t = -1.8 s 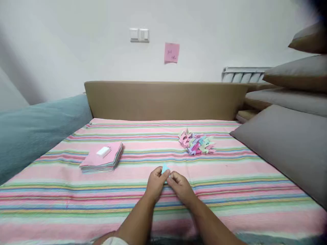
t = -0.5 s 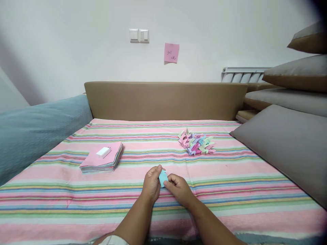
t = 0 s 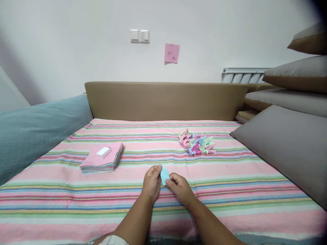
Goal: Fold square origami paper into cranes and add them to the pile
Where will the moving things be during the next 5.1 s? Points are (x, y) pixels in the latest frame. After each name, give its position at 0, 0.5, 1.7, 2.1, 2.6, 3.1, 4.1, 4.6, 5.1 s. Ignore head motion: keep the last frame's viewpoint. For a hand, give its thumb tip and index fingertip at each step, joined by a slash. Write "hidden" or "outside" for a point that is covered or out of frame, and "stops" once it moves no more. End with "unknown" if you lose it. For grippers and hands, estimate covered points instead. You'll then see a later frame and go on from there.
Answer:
light blue paper crane: (165, 176) (165, 175) (169, 169) stops
left hand: (162, 165)/(162, 170) (163, 165)/(163, 172) (167, 169)/(166, 173) (167, 168)/(164, 168) (169, 170)/(169, 168) (170, 171)/(170, 169) (168, 170)/(169, 174) (169, 170)/(169, 175) (171, 171)/(170, 173)
right hand: (166, 180)/(169, 185) (166, 179)/(170, 185) (173, 173)/(170, 175) (172, 172)/(170, 173) (173, 172)/(171, 170) (172, 173)/(170, 171) (173, 171)/(171, 172) stops

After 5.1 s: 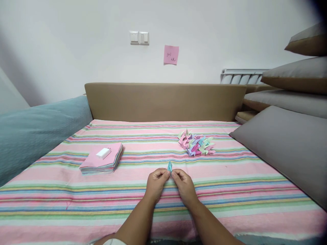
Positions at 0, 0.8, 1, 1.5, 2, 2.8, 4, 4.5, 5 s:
light blue paper crane: (170, 167) (172, 170) (171, 170) (170, 171) (172, 173) (172, 175) (171, 176) stops
left hand: (170, 172)/(170, 174) (172, 174)/(169, 173) (170, 172)/(168, 173) (169, 170)/(170, 171) (171, 173)/(171, 172) (171, 171)/(170, 180) stops
right hand: (172, 173)/(170, 174) (174, 172)/(172, 173) (174, 172)/(172, 173) (174, 173)/(173, 175) (176, 171)/(173, 172) (174, 172)/(171, 172) (175, 171)/(174, 181) (174, 169)/(173, 181) (177, 169)/(173, 179)

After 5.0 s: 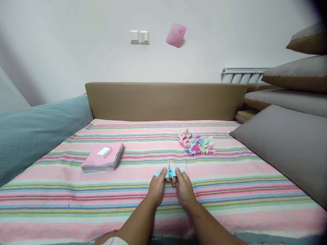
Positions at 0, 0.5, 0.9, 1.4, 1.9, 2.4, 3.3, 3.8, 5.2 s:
light blue paper crane: (170, 174) (170, 172) (171, 170) (171, 169) (172, 168) (171, 166) (173, 167) (173, 167) hidden
left hand: (166, 167)/(169, 180) (165, 166)/(167, 174) (163, 166)/(168, 171) (162, 165)/(163, 169) (163, 165)/(163, 169) (162, 165)/(164, 168) (166, 168)/(167, 173) stops
right hand: (177, 168)/(174, 177) (178, 167)/(174, 173) (181, 166)/(177, 171) (181, 165)/(180, 169) (184, 164)/(181, 168) (183, 164)/(180, 165) (175, 170)/(176, 167) (175, 168)/(175, 168) unknown

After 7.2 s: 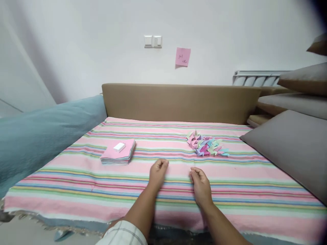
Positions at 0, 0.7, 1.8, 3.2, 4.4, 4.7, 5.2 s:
pink square origami sheet: (119, 150) (119, 150) (123, 148) (127, 145) (183, 176) (181, 176) (180, 175)
left hand: (167, 161)/(167, 165) (122, 158)/(120, 150) (119, 154)/(118, 155) (123, 140)/(122, 142) (174, 190)/(177, 176) (172, 190)/(177, 175) (169, 190)/(173, 175)

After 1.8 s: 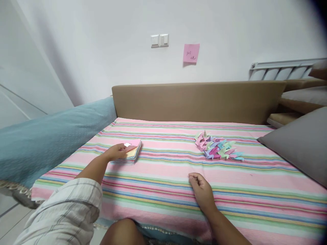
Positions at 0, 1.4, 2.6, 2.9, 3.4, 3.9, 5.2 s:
pink square origami sheet: (129, 148) (133, 145) (189, 179) (187, 179) (186, 177) (185, 176) (185, 171)
left hand: (127, 153)/(126, 153) (130, 140)/(129, 141) (180, 192)/(183, 178) (178, 192)/(183, 176) (176, 192)/(179, 177) (168, 180)/(168, 176) (168, 173)/(165, 177)
right hand: (190, 176)/(189, 175) (189, 175)/(187, 175) (202, 186)/(192, 178) (199, 186)/(189, 177) (201, 186)/(190, 178) (205, 183)/(199, 180) (202, 177)/(203, 181)

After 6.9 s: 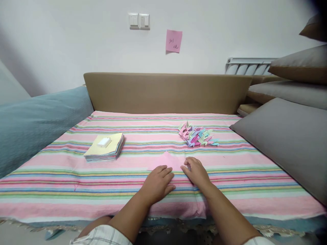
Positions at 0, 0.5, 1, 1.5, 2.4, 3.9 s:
right hand: (183, 166)/(184, 165) (177, 172)/(172, 166) (187, 169)/(183, 168) (186, 168)/(181, 165) (180, 172)/(174, 169) (182, 168)/(180, 160)

